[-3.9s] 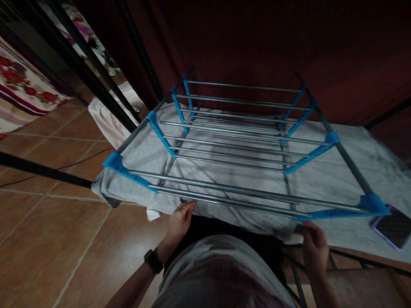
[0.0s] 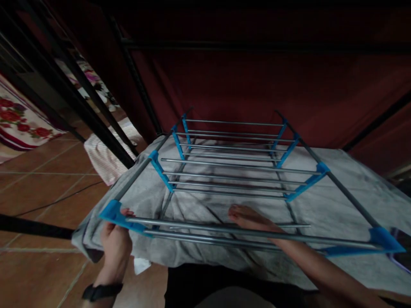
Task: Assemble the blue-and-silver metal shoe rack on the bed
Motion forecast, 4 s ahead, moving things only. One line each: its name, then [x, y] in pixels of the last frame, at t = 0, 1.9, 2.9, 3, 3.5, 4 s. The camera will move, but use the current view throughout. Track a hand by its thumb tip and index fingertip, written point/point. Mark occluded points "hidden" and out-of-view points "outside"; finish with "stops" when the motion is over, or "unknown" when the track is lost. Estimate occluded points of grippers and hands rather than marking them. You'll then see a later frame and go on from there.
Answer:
blue-and-silver metal shoe rack: hidden [228, 179] [236, 178] stops
right hand: [231, 218]/[231, 223] [241, 163]/[230, 160] [194, 170]/[196, 172] stops

